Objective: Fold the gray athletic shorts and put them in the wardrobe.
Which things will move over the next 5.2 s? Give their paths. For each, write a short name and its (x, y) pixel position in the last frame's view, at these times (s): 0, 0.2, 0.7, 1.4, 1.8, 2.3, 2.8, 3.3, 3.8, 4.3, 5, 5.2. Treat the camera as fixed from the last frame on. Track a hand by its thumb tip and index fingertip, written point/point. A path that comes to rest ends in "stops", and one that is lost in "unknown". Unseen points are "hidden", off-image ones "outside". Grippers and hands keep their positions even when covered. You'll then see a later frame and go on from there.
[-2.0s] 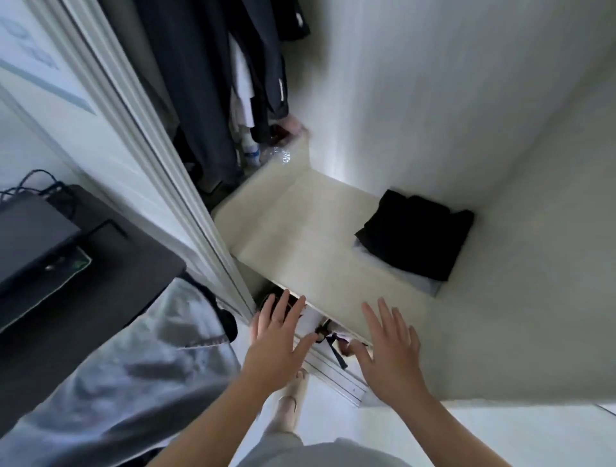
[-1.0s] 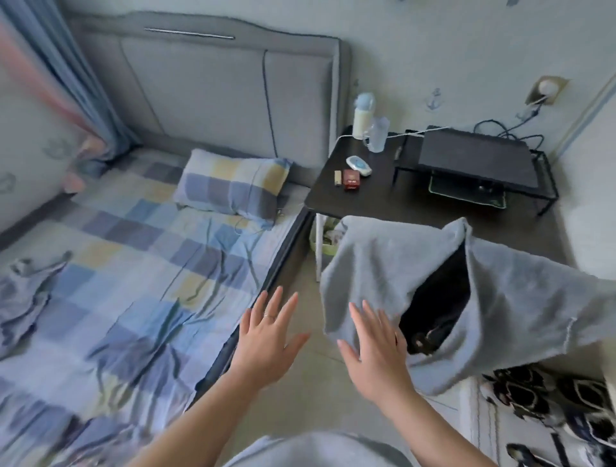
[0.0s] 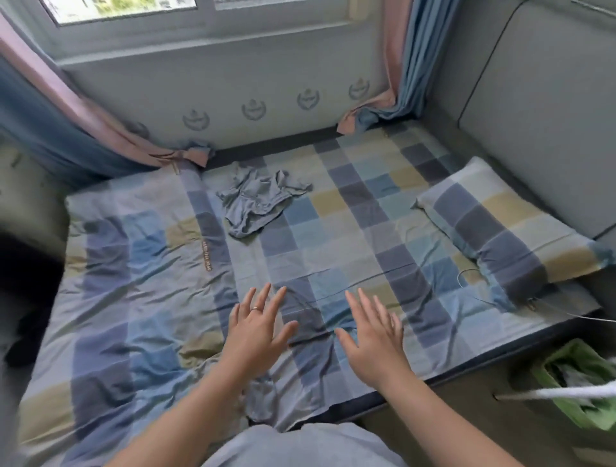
gray athletic shorts: (258, 200) (258, 200) (258, 200) (258, 200) (258, 208) (260, 220) (251, 216) (277, 252) (330, 314) (322, 343) (297, 341) (314, 340)
left hand: (293, 317)/(282, 283) (286, 288)/(275, 260) (251, 231)/(247, 212) (231, 193)/(221, 186) (231, 198)/(225, 195) (230, 206)/(229, 202) (231, 243)/(228, 236) (270, 279)/(265, 280) (311, 275)/(304, 275) (307, 280)/(287, 287) (265, 262)/(248, 280) (260, 256)/(248, 276)
right hand: (338, 324)/(348, 288) (329, 295)/(337, 263) (286, 235)/(295, 211) (238, 197)/(238, 183) (239, 188)/(234, 181) (243, 200)/(247, 199) (252, 229)/(256, 228) (301, 278)/(306, 276) (357, 289)/(369, 286) (341, 311)/(354, 304) (359, 317)/(361, 313) (358, 320)/(365, 328)

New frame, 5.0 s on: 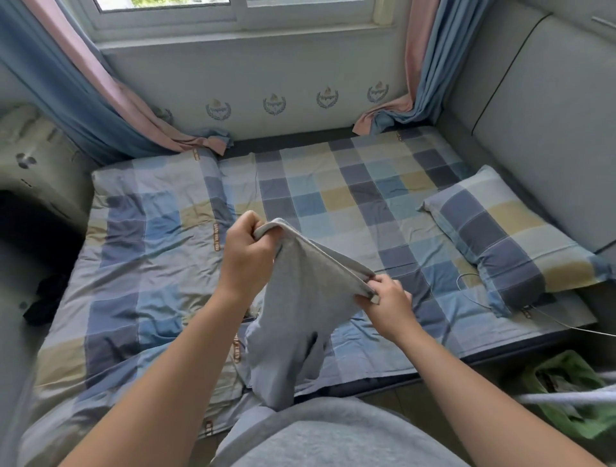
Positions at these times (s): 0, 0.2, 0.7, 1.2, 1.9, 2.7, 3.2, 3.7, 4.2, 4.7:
gray athletic shorts: (296, 308) (314, 308) (389, 327) (373, 249) (361, 289) (362, 268) (392, 264) (350, 273) (324, 258) (387, 289)
left hand: (275, 228)/(260, 239) (271, 224)/(259, 239) (348, 280)/(345, 280) (368, 288)/(346, 276) (319, 247)/(330, 260) (335, 207)/(344, 212) (365, 301)/(357, 256) (340, 248)/(344, 245) (314, 230)/(319, 231) (343, 284)/(349, 295)
right hand: (355, 293)/(358, 291) (353, 291)/(360, 299) (387, 237)/(384, 258) (405, 195)/(390, 200) (413, 221)/(421, 209) (374, 252)/(368, 244) (401, 209)/(390, 212) (411, 210)/(394, 209) (351, 290)/(350, 273) (401, 237)/(401, 237)

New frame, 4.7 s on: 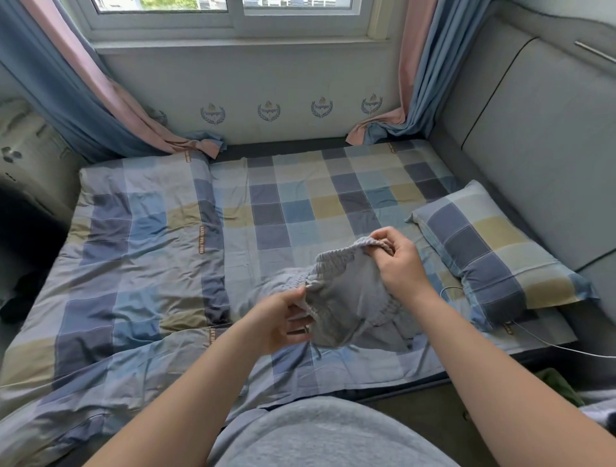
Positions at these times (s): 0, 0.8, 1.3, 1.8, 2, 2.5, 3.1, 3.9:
gray athletic shorts: (351, 299) (340, 315) (318, 312) (312, 326) (311, 330) (305, 301) (315, 309) (308, 296)
left hand: (310, 293)/(315, 304) (295, 280)/(292, 278) (208, 299)/(223, 299) (228, 296)/(229, 301) (229, 289)/(233, 289) (220, 266)/(223, 274) (259, 257)/(276, 262) (302, 282)/(304, 263)
right hand: (369, 247)/(367, 247) (368, 258)/(367, 257) (422, 280)/(411, 276) (397, 286)/(397, 287) (395, 279)/(388, 272) (394, 261)/(398, 269) (357, 251)/(360, 256) (344, 253)/(357, 222)

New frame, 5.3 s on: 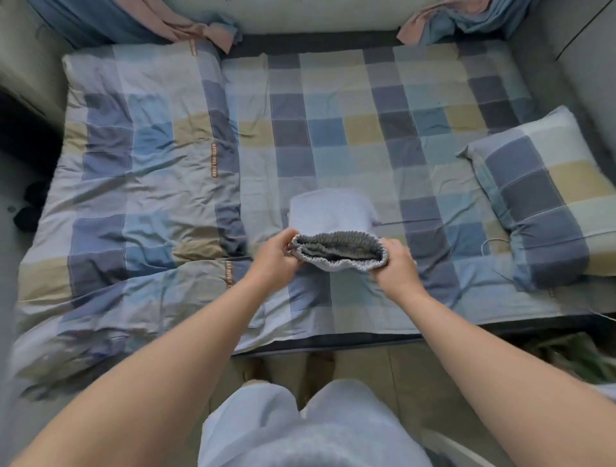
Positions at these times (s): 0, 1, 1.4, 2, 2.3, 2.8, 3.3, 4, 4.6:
gray athletic shorts: (335, 231) (320, 312) (323, 302) (321, 302) (317, 312) (312, 421) outside outside hidden
left hand: (299, 260)/(303, 250) (299, 337)/(299, 332) (306, 278)/(297, 269) (306, 289)/(285, 288) (298, 301)/(288, 301) (303, 382)/(292, 377) outside outside unknown
right hand: (369, 266)/(368, 254) (341, 344)/(340, 342) (351, 276)/(358, 274) (340, 302)/(356, 304) (335, 314)/(342, 314) (348, 427)/(349, 434) outside unknown

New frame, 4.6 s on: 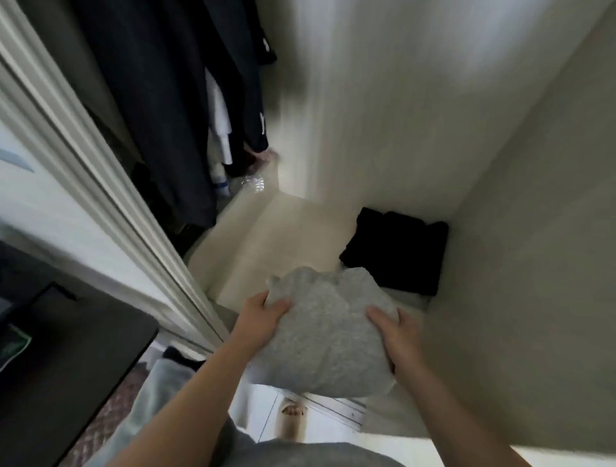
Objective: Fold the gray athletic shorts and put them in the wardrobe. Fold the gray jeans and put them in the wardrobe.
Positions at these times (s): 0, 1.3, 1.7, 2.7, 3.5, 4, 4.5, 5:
gray athletic shorts: (325, 332) (395, 240) (391, 249) (388, 250) (388, 250) (388, 250) hidden hidden
gray jeans: (149, 404) (149, 404) (149, 404) (149, 404) (149, 404) (149, 404) (149, 404) outside
left hand: (289, 299)/(289, 304) (391, 236)/(392, 218) (389, 242)/(388, 225) (342, 313)/(336, 287) outside/(241, 428) outside outside outside
right hand: (365, 309)/(370, 309) (403, 242)/(417, 228) (399, 250)/(417, 241) (367, 319)/(385, 303) (310, 460)/(307, 396) outside outside outside

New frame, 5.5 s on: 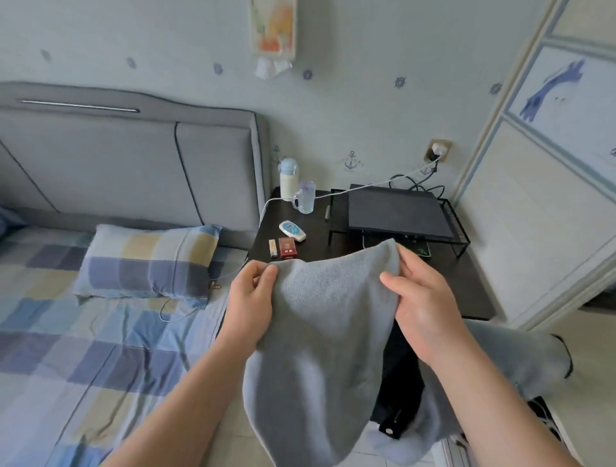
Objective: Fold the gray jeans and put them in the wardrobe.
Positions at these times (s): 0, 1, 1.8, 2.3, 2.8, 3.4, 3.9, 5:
gray jeans: (322, 347) outside outside outside outside outside outside outside

